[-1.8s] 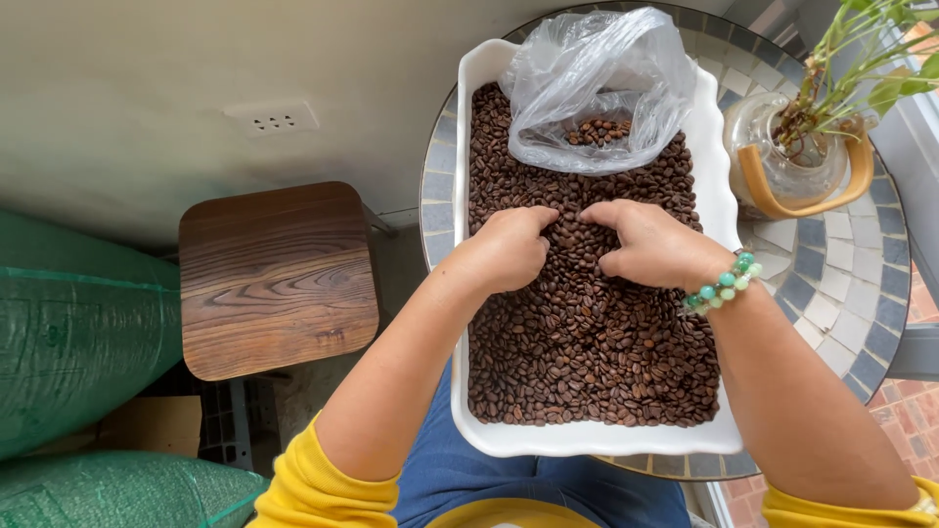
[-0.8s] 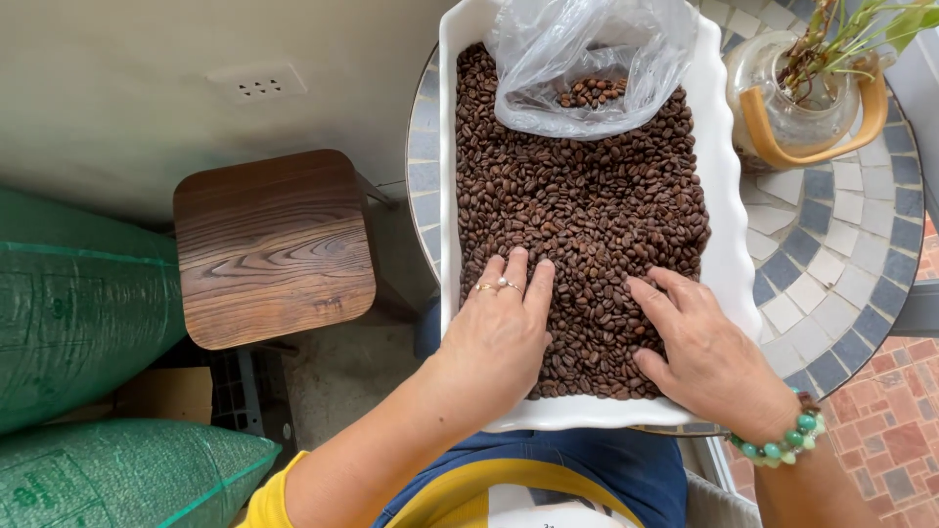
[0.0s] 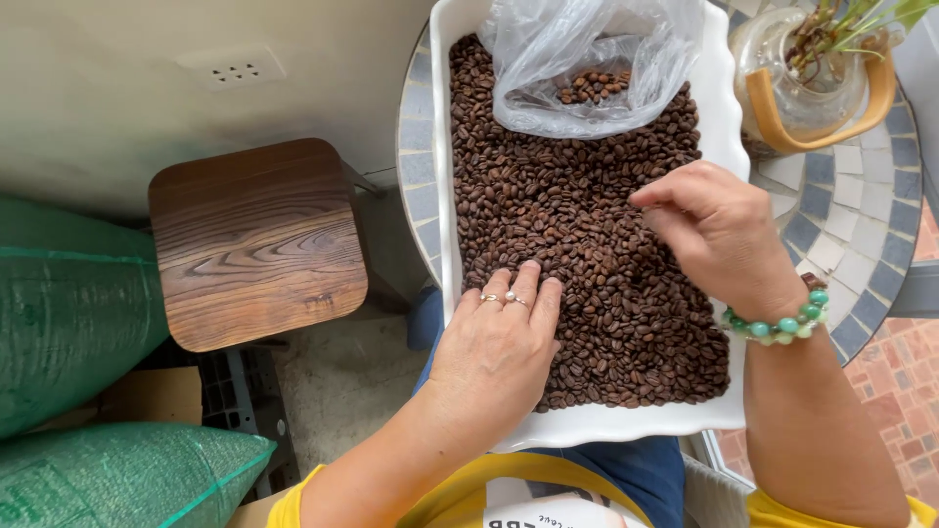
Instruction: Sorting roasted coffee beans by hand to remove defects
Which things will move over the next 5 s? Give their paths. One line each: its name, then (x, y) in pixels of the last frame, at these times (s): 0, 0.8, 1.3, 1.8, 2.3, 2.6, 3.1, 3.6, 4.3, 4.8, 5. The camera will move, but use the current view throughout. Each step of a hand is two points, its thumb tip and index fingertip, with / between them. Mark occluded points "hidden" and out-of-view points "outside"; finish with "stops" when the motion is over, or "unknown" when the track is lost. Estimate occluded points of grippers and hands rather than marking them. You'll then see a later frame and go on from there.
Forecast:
left hand: (547, 332)/(549, 283) (554, 335)/(552, 277) (552, 332)/(552, 278) (556, 338)/(553, 277) (560, 343)/(553, 279) (560, 346)/(550, 279) (560, 346)/(551, 280) (560, 347)/(551, 281) (563, 349)/(553, 281) (564, 337)/(552, 280) (550, 325)/(551, 283)
right hand: (649, 203)/(637, 197) (585, 251)/(574, 239) (577, 251)/(575, 246) (611, 124)/(611, 124) (633, 191)/(614, 192) (641, 226)/(600, 201) (627, 209)/(603, 192) (606, 230)/(590, 211) (597, 220)/(592, 218) (628, 138)/(633, 147) (622, 67)/(630, 81)

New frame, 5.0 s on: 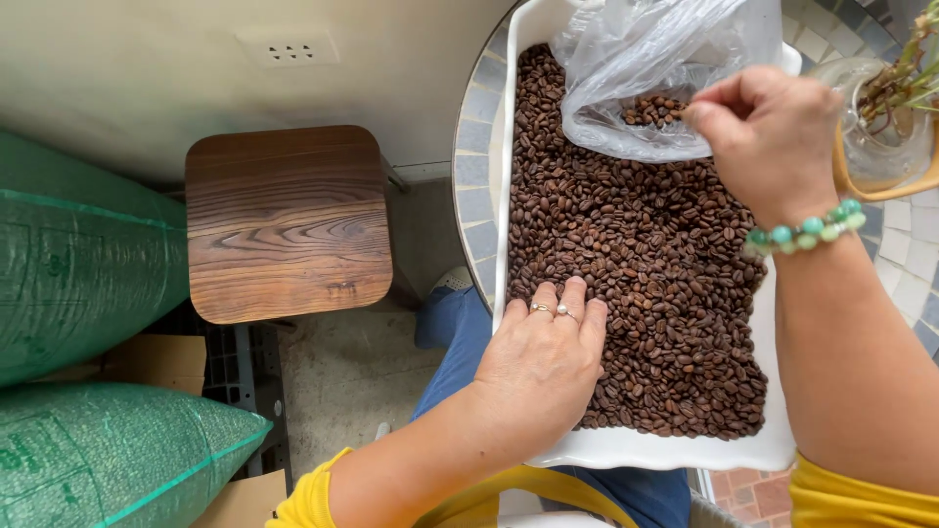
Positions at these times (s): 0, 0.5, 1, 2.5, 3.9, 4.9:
left hand: (588, 345)/(592, 303) (597, 369)/(590, 307) (591, 371)/(592, 305) (589, 366)/(589, 300) stops
right hand: (691, 97)/(697, 113) (605, 216)/(595, 216) (692, 275)/(674, 262) (677, 266)/(664, 258) (615, 233)/(611, 226) (667, 203)/(652, 183)

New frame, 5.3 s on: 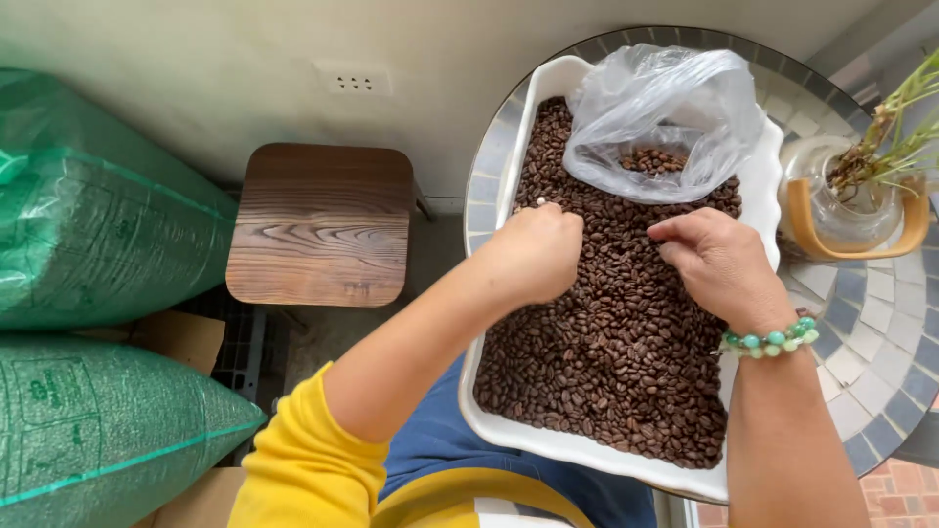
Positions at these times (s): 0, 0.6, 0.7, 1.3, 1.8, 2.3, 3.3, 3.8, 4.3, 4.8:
left hand: (562, 249)/(558, 246) (655, 204)/(608, 231) (648, 201)/(606, 236) (643, 198)/(605, 241) (643, 199)/(606, 239) (642, 203)/(608, 238) (638, 210)/(598, 240) (633, 204)/(598, 235) (630, 203)/(597, 234) (633, 213)/(601, 240)
right hand: (661, 249)/(653, 231) (660, 262)/(647, 252) (661, 267)/(641, 254) (633, 269)/(622, 263) (628, 284)/(619, 280) (613, 295)/(604, 277) (599, 283)/(609, 285) (615, 264)/(627, 276) (624, 271)/(622, 280) (622, 274)/(618, 280)

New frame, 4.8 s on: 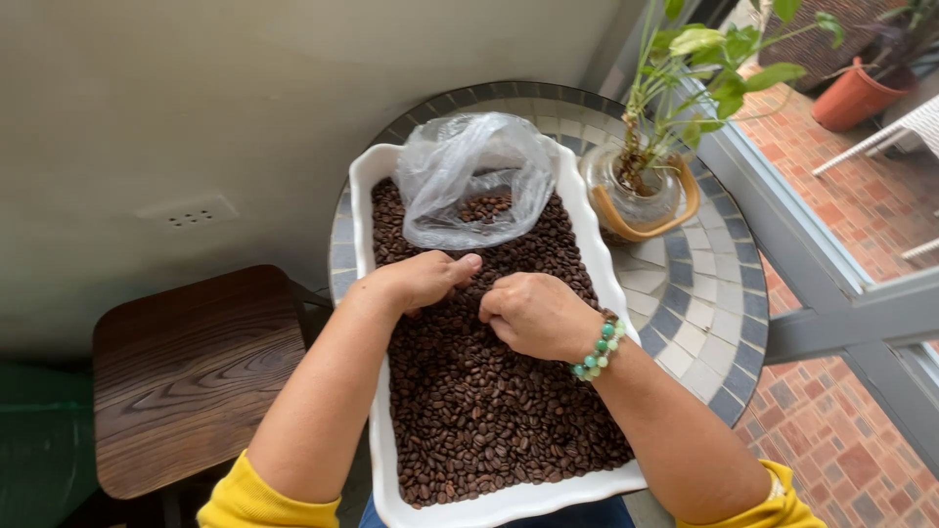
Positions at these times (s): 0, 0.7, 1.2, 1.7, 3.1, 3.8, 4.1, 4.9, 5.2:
left hand: (482, 257)/(471, 286) (484, 258)/(472, 285) (484, 257)/(471, 284) (486, 258)/(474, 287) (482, 257)/(471, 286) (491, 289)/(477, 294) (498, 373)/(472, 362) (500, 448)/(480, 424) (493, 451)/(476, 422)
right hand: (492, 314)/(491, 320) (501, 324)/(497, 333) (502, 329)/(497, 335) (504, 328)/(499, 333) (503, 331)/(498, 336) (516, 331)/(497, 324) (559, 347)/(541, 329) (566, 431)/(537, 419) (549, 340)/(538, 336)

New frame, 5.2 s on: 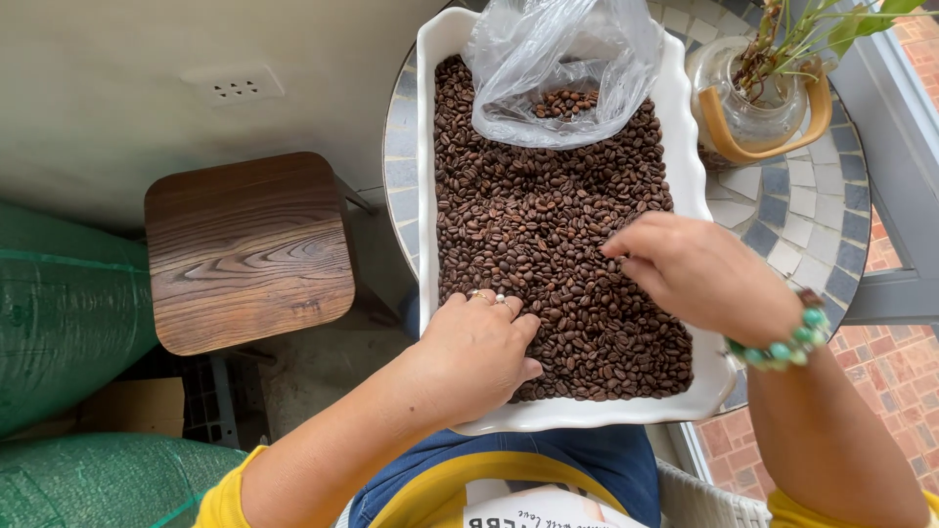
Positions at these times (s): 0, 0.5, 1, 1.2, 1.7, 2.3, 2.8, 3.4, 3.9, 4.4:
right hand: (623, 258)/(609, 254) (598, 252)/(585, 244) (585, 253)/(585, 253) (601, 241)/(603, 248) (606, 97)/(604, 106) (571, 117)/(576, 122) (572, 120)/(576, 123) (574, 110)/(581, 125) (583, 112)/(576, 117) (585, 101)/(577, 112)

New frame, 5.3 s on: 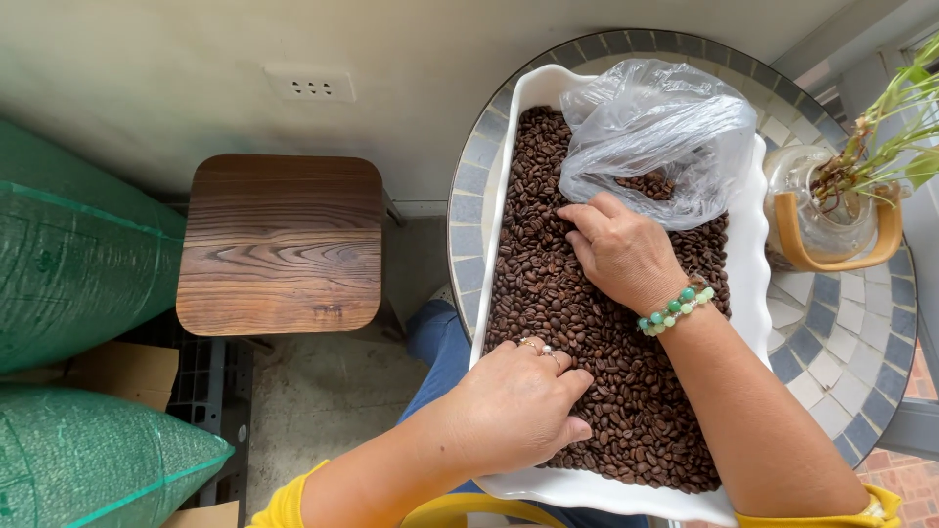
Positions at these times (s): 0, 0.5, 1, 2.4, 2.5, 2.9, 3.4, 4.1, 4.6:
right hand: (573, 230)/(563, 212) (562, 236)/(561, 223) (622, 192)/(619, 195) (583, 252)/(567, 244) (584, 251)/(567, 244) (575, 255)/(570, 246) (658, 179)/(657, 173) (621, 254)/(599, 243) (616, 277)/(578, 245)

